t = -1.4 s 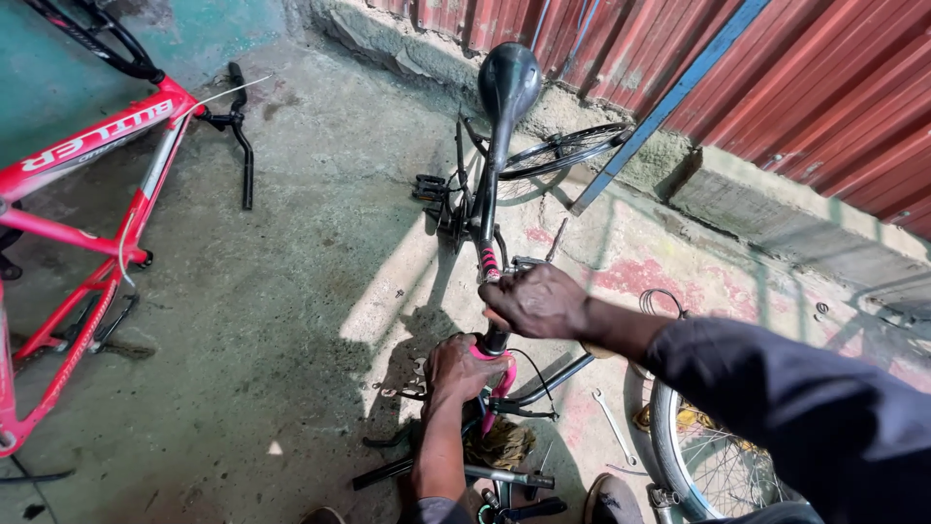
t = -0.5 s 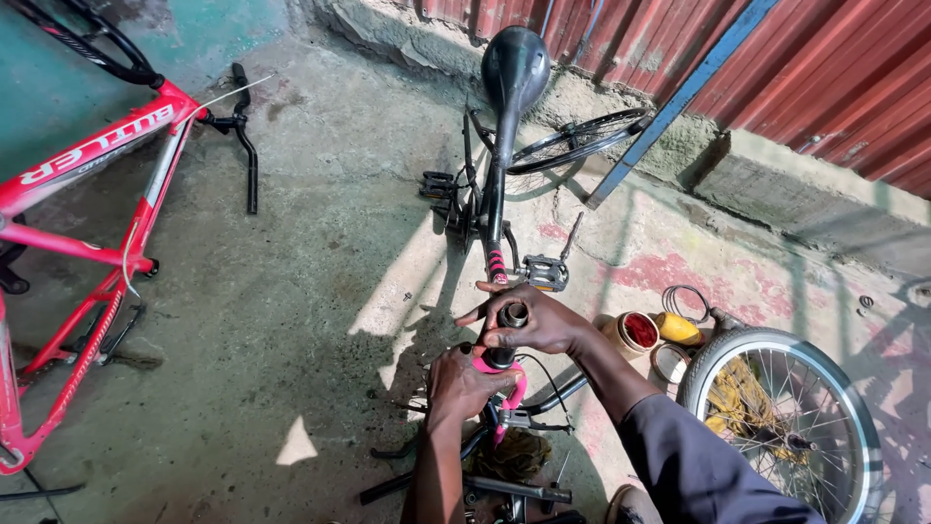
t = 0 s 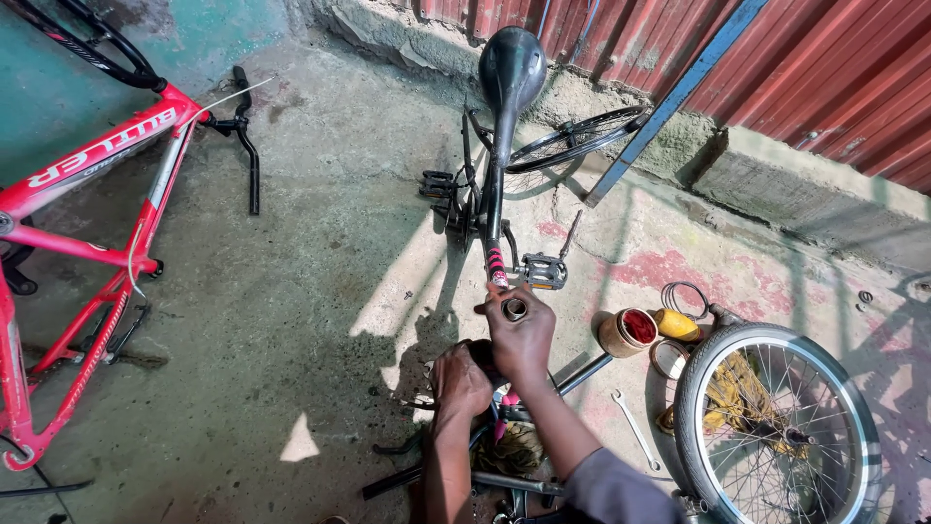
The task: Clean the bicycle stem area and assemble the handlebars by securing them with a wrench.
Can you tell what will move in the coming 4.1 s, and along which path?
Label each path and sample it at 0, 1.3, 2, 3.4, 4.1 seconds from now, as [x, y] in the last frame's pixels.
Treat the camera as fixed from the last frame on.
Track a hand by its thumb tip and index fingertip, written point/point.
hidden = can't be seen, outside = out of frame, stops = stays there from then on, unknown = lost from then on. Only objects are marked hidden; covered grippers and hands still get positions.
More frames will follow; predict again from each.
dirty yellow rag: [512, 450] [512, 450] [512, 450] [606, 409] [524, 362]
small metal headset ring: [515, 309] [514, 307] [528, 294] [460, 299] [460, 299]
left hand: [501, 365]/[483, 358] [513, 365]/[482, 358] [518, 358]/[485, 347] [478, 343]/[458, 354] [488, 344]/[474, 355]
right hand: [488, 297]/[491, 313] [474, 322]/[478, 325] [483, 317]/[491, 319] [662, 387]/[623, 411] [544, 317]/[557, 351]

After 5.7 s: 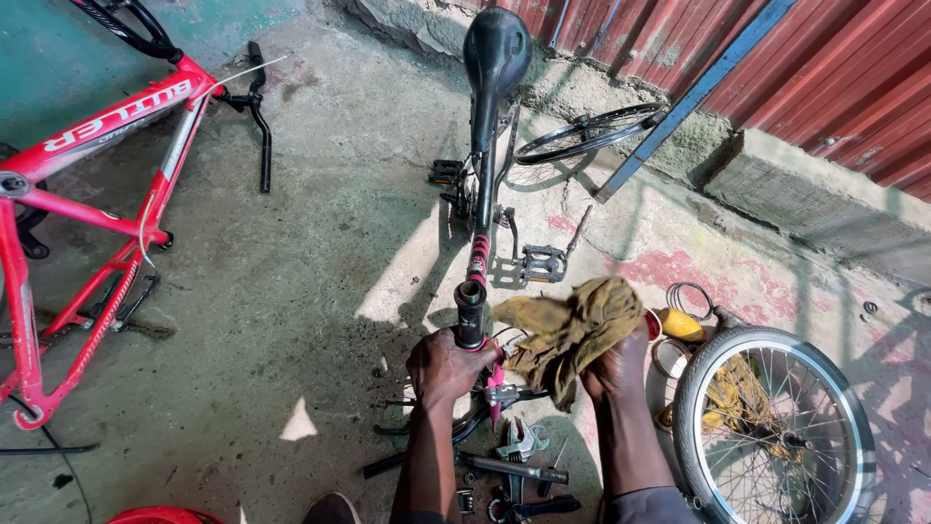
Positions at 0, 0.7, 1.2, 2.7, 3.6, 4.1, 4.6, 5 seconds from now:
dirty yellow rag: [572, 332] [495, 315] [515, 320] [476, 312] [498, 310] [469, 319] [521, 330] [511, 336]
left hand: [493, 345]/[481, 351] [489, 354]/[480, 360] [481, 356]/[480, 360] [508, 360]/[477, 333] [453, 351]/[456, 363] [449, 341]/[448, 347] [476, 355]/[454, 355] [472, 361]/[458, 361]
right hand: [558, 305]/[562, 304] [465, 316]/[467, 297] [481, 314]/[481, 302] [479, 287]/[482, 281] [524, 301]/[511, 304] [476, 319]/[494, 299] [592, 338]/[572, 332] [527, 356]/[544, 345]

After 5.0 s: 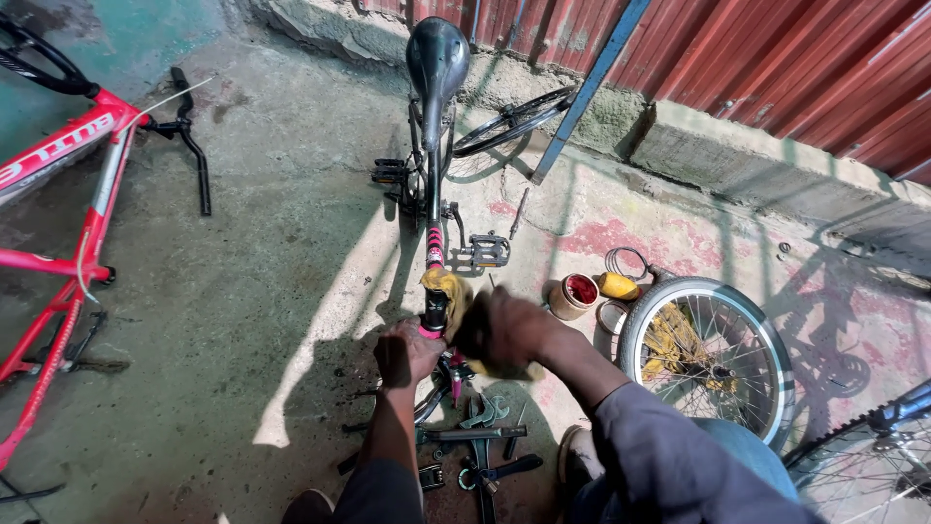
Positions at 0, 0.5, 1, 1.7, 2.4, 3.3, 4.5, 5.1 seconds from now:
dirty yellow rag: [463, 313] [481, 367] [480, 367] [468, 369] [453, 367] [451, 377] stops
left hand: [435, 345]/[423, 348] [440, 350]/[429, 349] [444, 354]/[427, 338] [415, 254]/[434, 246] [420, 283]/[434, 277] [415, 286]/[415, 284] [425, 283]/[434, 277] [434, 284]/[436, 276]
right hand: [475, 327]/[492, 316] [443, 302]/[441, 271] [456, 309]/[452, 278] [449, 302]/[450, 283] [450, 297]/[444, 289] [446, 303]/[438, 288] [446, 294]/[444, 292] [455, 281]/[448, 287]

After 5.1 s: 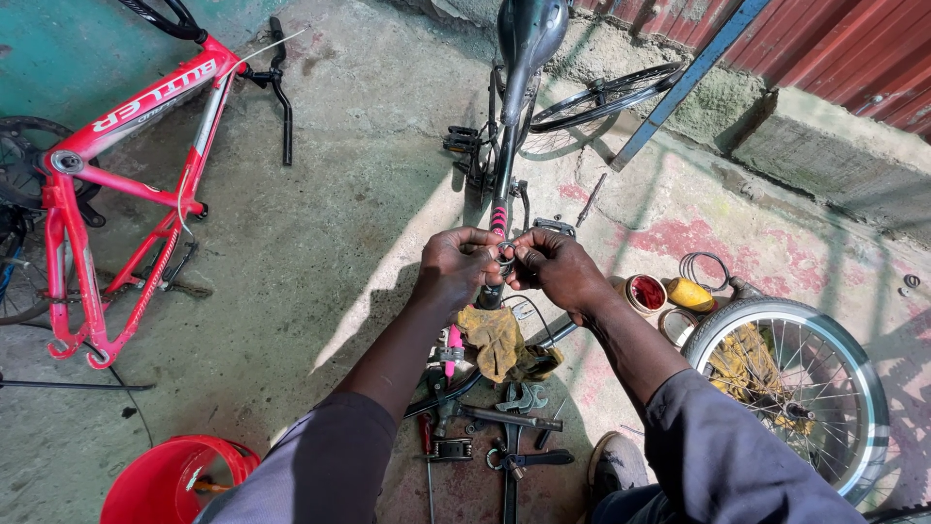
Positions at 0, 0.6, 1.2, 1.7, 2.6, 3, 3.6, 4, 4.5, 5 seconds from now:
left hand: [496, 250]/[499, 242] [489, 247]/[498, 243] [487, 247]/[486, 242] [489, 252]/[490, 249] [482, 259]/[491, 255] [486, 264]/[494, 253] [498, 268]/[499, 250] [492, 276]/[492, 257] [476, 222]/[483, 232] [420, 202]/[479, 208]
right hand: [517, 250]/[510, 254] [503, 264]/[500, 250] [503, 267]/[502, 247] [500, 270]/[502, 250] [499, 272]/[501, 253] [502, 272]/[503, 251] [512, 260]/[508, 252] [501, 265]/[501, 254] [505, 268]/[508, 250] [478, 262]/[482, 258]

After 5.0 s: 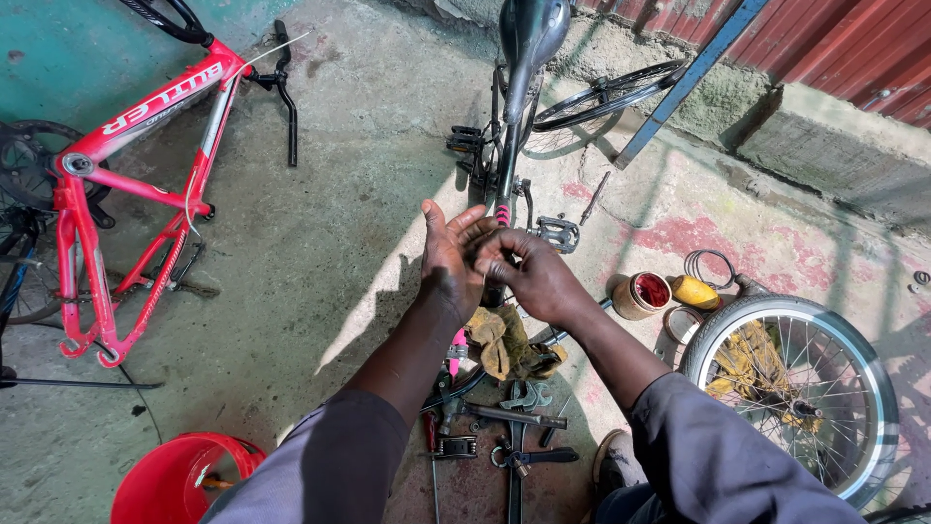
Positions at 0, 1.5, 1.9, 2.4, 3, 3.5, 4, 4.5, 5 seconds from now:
left hand: [421, 204]/[480, 209] [494, 292]/[482, 243] [514, 299]/[488, 240] [513, 289]/[482, 231] [494, 285]/[485, 269] [490, 281]/[483, 273] [481, 281]/[478, 271] [477, 282]/[478, 270] [488, 287]/[486, 273]
right hand: [479, 262]/[482, 259] [490, 261]/[486, 245] [494, 241]/[499, 229] [492, 254]/[490, 235] [490, 268]/[485, 247] [478, 265]/[497, 254] [486, 265]/[498, 261] [474, 270]/[504, 260] [483, 265]/[493, 259]

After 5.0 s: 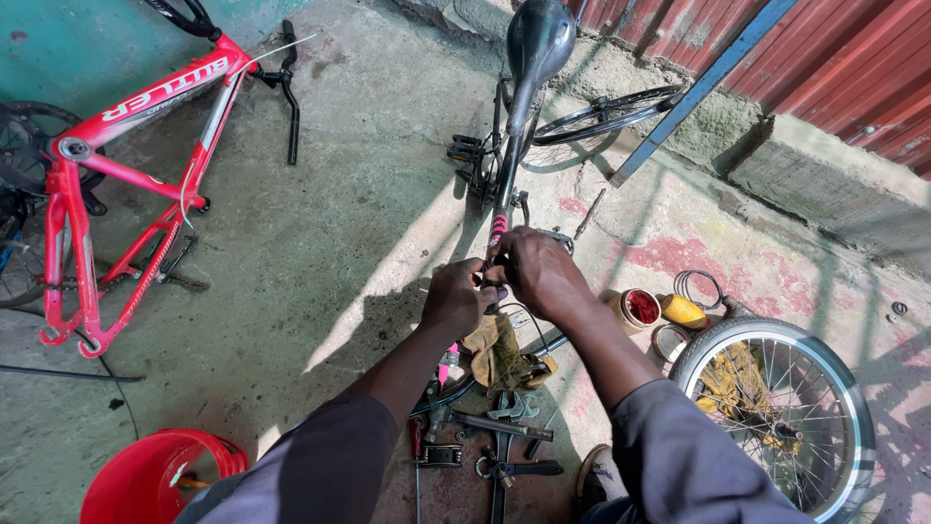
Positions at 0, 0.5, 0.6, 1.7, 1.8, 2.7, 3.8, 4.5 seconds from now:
dirty yellow rag: [499, 354] [499, 354] [499, 354] [499, 354] [499, 354] [499, 354] [500, 374] [545, 357]
small metal headset ring: [489, 274] [501, 274] [523, 288] stops
left hand: [492, 291]/[491, 278] [470, 260]/[473, 253] [476, 249]/[475, 244] [452, 175]/[445, 186] [451, 201]/[442, 194] [454, 181]/[465, 181] [534, 279]/[532, 277] [486, 263]/[514, 254]
right hand: [491, 269]/[501, 263] [496, 262]/[522, 277] [546, 221]/[525, 227] [605, 241]/[530, 194] [627, 228]/[543, 183] [649, 268]/[566, 204] [504, 363]/[532, 361] [584, 319]/[575, 325]

